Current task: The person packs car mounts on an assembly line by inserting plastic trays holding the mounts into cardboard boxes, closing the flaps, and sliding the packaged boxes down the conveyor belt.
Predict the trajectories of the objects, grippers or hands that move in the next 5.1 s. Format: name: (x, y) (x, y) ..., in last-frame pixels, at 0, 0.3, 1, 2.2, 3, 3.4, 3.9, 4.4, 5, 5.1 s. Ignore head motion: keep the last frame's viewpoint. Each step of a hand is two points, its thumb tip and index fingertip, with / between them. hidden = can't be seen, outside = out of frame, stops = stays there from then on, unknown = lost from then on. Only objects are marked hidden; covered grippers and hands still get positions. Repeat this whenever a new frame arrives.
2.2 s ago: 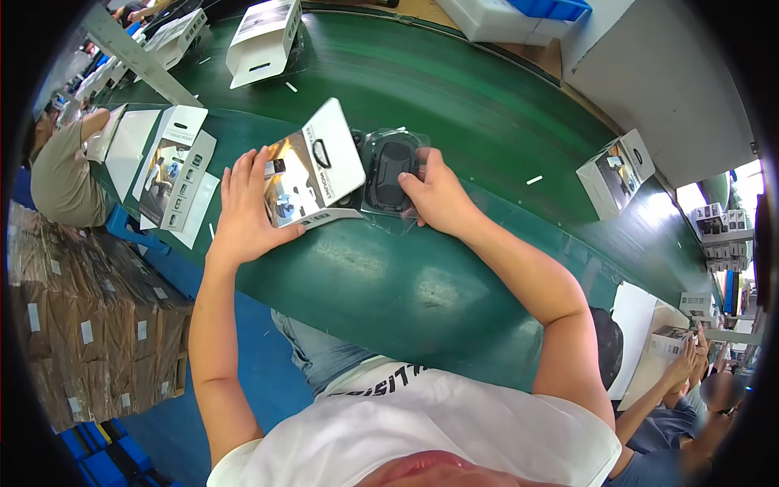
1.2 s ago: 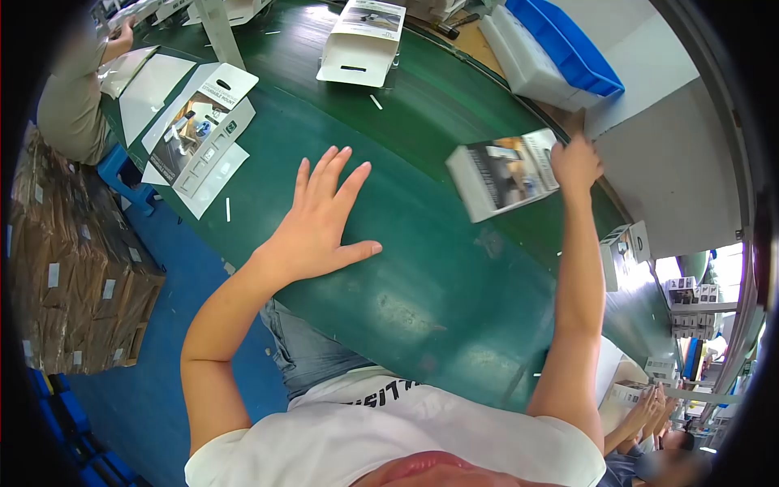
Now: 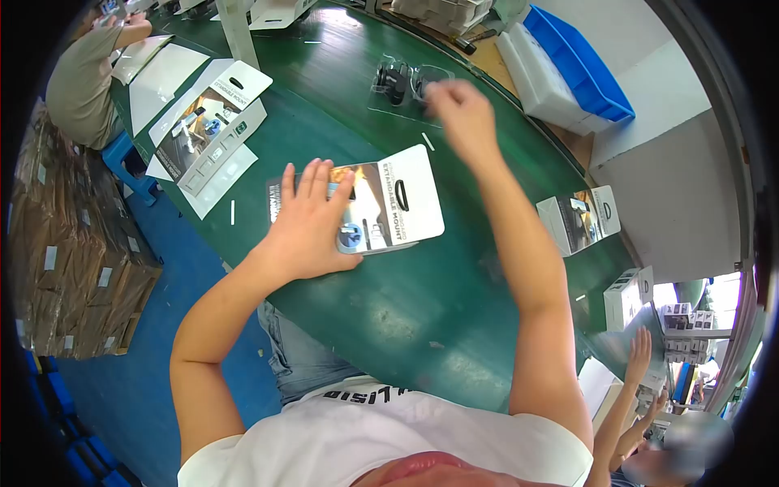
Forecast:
white printed cardboard box: (359, 207) (350, 195) (364, 229) (569, 245) stops
left hand: (351, 253)/(345, 173) (330, 245)/(325, 158) (343, 275)/(368, 192) (294, 278)/(287, 261) (290, 309)/(278, 311) (276, 267)/(277, 261) (312, 312)/(308, 312) (323, 313)/(322, 303) (171, 294)/(167, 285) (170, 280)/(165, 272)
right hand: (426, 89)/(430, 96) (443, 97)/(447, 113) (403, 253)/(395, 233) (471, 296)/(482, 281) (434, 297)/(437, 288) (442, 299)/(443, 292) (442, 298)/(442, 290) (407, 283)/(409, 274) (395, 275)/(395, 268) (395, 273)/(395, 266)

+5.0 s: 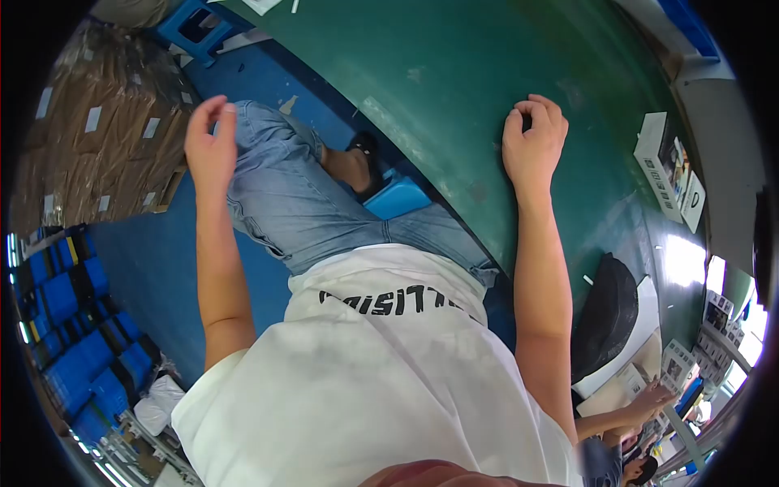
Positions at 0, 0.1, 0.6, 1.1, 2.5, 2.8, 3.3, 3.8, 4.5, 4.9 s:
white printed cardboard box: hidden hidden hidden hidden outside outside outside outside (551, 3) (583, 16)
clear tray with black mount: hidden hidden hidden hidden outside outside outside (531, 37) (511, 41) hidden
left hand: (229, 107)/(224, 99) (231, 87)/(225, 80) (380, 37)/(376, 34) (376, 35)/(361, 53) (452, 53)/outside (455, 41)/outside (433, 15)/outside (416, 22)/outside (404, 46)/outside (459, 67)/(509, 9)
right hand: (518, 113)/(519, 107) (518, 112)/(519, 105) (507, 108)/(510, 98) (500, 101)/(505, 92) (533, 20)/(540, 13) (449, 23)/outside outside/(585, 15) (557, 57)/(565, 70) (506, 50)/(533, 44) (578, 45)/(530, 33)

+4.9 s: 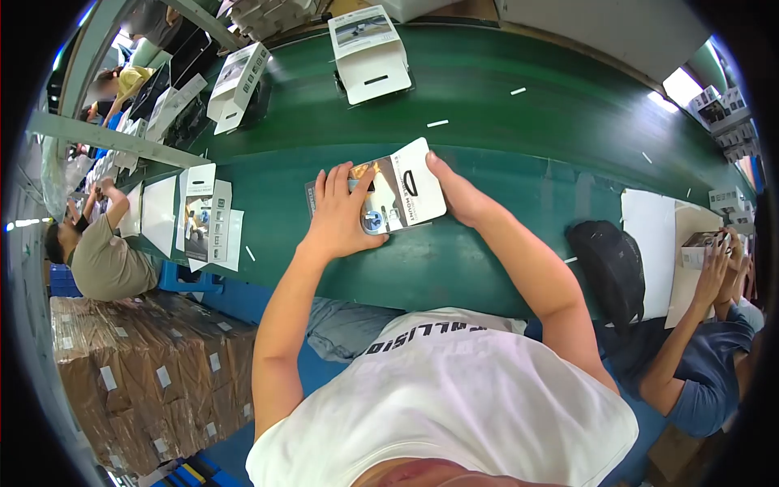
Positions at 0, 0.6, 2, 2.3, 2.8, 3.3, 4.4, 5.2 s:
white printed cardboard box: (382, 192) (653, 134) stops
white printed cardboard box: (369, 54) (383, 46) (330, 191) (327, 196) (335, 203) (343, 209) (508, 120) (565, 92)
white printed cardboard box: (239, 85) (239, 85) (239, 85) (239, 85) (239, 85) (239, 85) (239, 85) (383, 178)
clear tray with black mount: hidden (360, 79) (432, 93) (401, 176) (402, 188) (401, 178) hidden hidden
left hand: (381, 235)/(371, 170) (405, 260)/(387, 210) (343, 232)/(304, 173) (340, 230)/(306, 171) unknown
right hand: (423, 152)/(397, 170) (409, 82)/(399, 64) (446, 85)/(455, 97) (417, 183)/(432, 181) (418, 193)/(442, 174) (394, 235)/(369, 218) (556, 83)/(579, 78) (391, 171)/(386, 165)

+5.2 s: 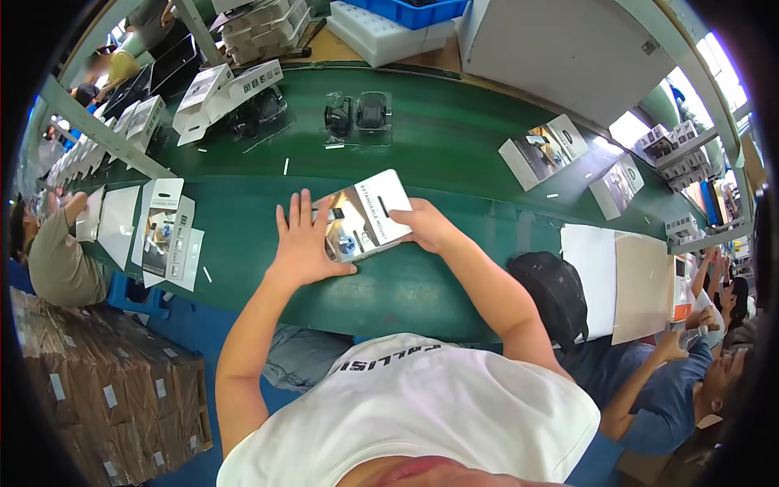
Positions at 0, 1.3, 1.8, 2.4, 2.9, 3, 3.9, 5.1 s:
white printed cardboard box: (359, 219) (270, 228) (287, 208) (470, 131) stops
white printed cardboard box: (253, 83) (253, 83) (253, 83) (236, 92) (250, 180) (257, 204) (225, 210) (245, 212)
left hand: (345, 271)/(319, 198) (262, 272)/(254, 210) (275, 245)/(262, 186) (233, 279)/(210, 243) (223, 243)/(177, 187) (249, 244)/(223, 182) (234, 246)/(216, 193) (253, 246)/(239, 196)
right hand: (388, 211)/(380, 206) (299, 225)/(313, 211) (308, 183)/(310, 185) (225, 113)/(221, 105) (274, 171)/(274, 160) (288, 200)/(287, 192) (270, 107)/(286, 91) (293, 184)/(274, 198)

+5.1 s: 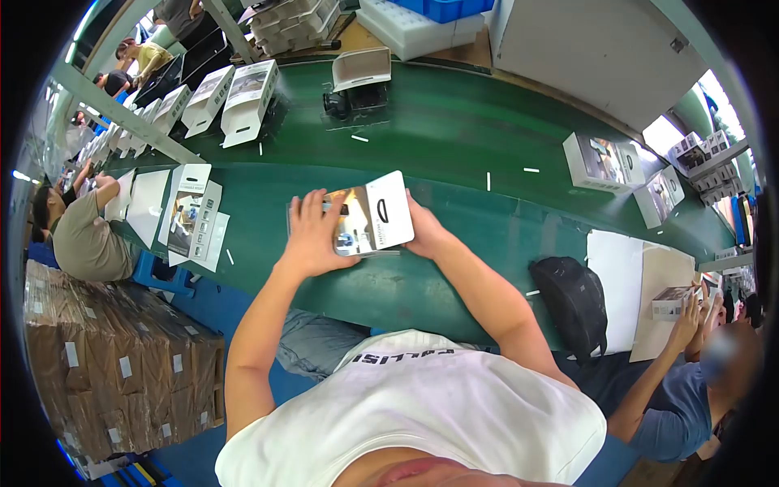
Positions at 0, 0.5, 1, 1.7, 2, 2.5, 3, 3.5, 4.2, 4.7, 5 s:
white printed cardboard box: (355, 219) (504, 126) stops
white printed cardboard box: (362, 68) (362, 68) (321, 79) (311, 190) (270, 175) (258, 199) (251, 199) (366, 129) (340, 108) stops
white printed cardboard box: (250, 101) (250, 101) (250, 101) (250, 101) (250, 101) (250, 101) (250, 101) (250, 101) (261, 193) (219, 186) (200, 176)
clear tray with black mount: (355, 102) (355, 102) (355, 102) (355, 102) (360, 102) (311, 196) hidden hidden hidden hidden hidden
clear tray with black mount: hidden hidden hidden hidden hidden hidden hidden hidden (227, 120) (242, 115) (260, 119)
left hand: (352, 256)/(337, 195) (367, 258)/(357, 202) (294, 245)/(243, 184) (310, 229)/(292, 171) (276, 216)/(245, 170) (251, 237)/(241, 181) (249, 236)/(241, 180) (239, 227)/(216, 185) (242, 233)/(225, 169) (222, 222)/(201, 176) (210, 209)/(187, 174)
right hand: (405, 187)/(375, 199) (459, 88)/(477, 67) (373, 98)/(367, 96) (331, 110)/(347, 103) (372, 95)/(383, 106) (306, 197)/(320, 187) (307, 156)/(283, 176) (433, 89)/(455, 82) (282, 184)/(285, 183) (261, 107)/(289, 97) (279, 115)/(300, 119)

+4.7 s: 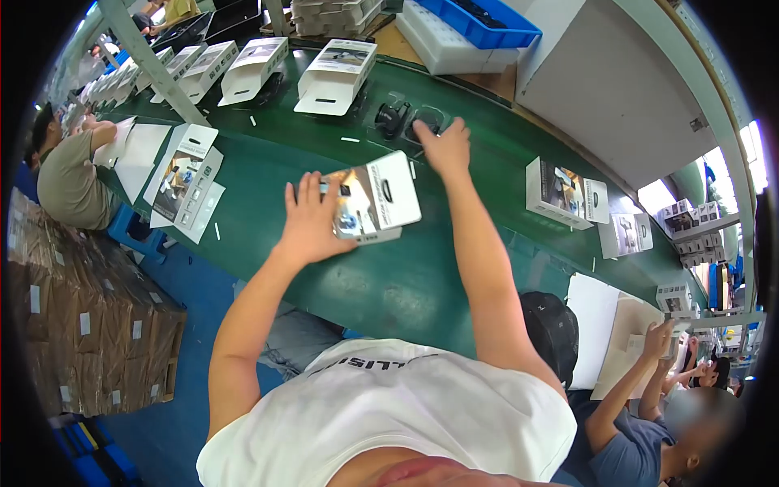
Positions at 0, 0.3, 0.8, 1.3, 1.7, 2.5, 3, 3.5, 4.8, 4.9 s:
white printed cardboard box: (365, 201) (331, 176) (333, 214) (351, 192) (464, 165) stops
white printed cardboard box: (336, 77) (336, 77) (336, 77) (336, 77) (341, 79) (306, 187) (284, 158) (266, 182) (274, 183) (274, 181)
clear tray with black mount: hidden hidden hidden hidden hidden (353, 99) (343, 144) (314, 180) hidden hidden
left hand: (351, 243)/(331, 177) (325, 219)/(297, 162) (313, 251)/(315, 188) (336, 236)/(327, 170) (320, 223)/(307, 167) (308, 225)/(295, 167) (274, 198)/(258, 146) (254, 219)/(252, 165) (255, 216)/(258, 162) (257, 211)/(258, 158)
right hand: (425, 121)/(454, 125) (434, 137)/(445, 147) (361, 222)/(379, 206) (397, 180)/(392, 188) (339, 111)/(340, 95) (313, 187)/(329, 173) (358, 144)/(370, 149) (334, 187)/(354, 176) (314, 161)/(289, 169) (310, 160)/(294, 172)

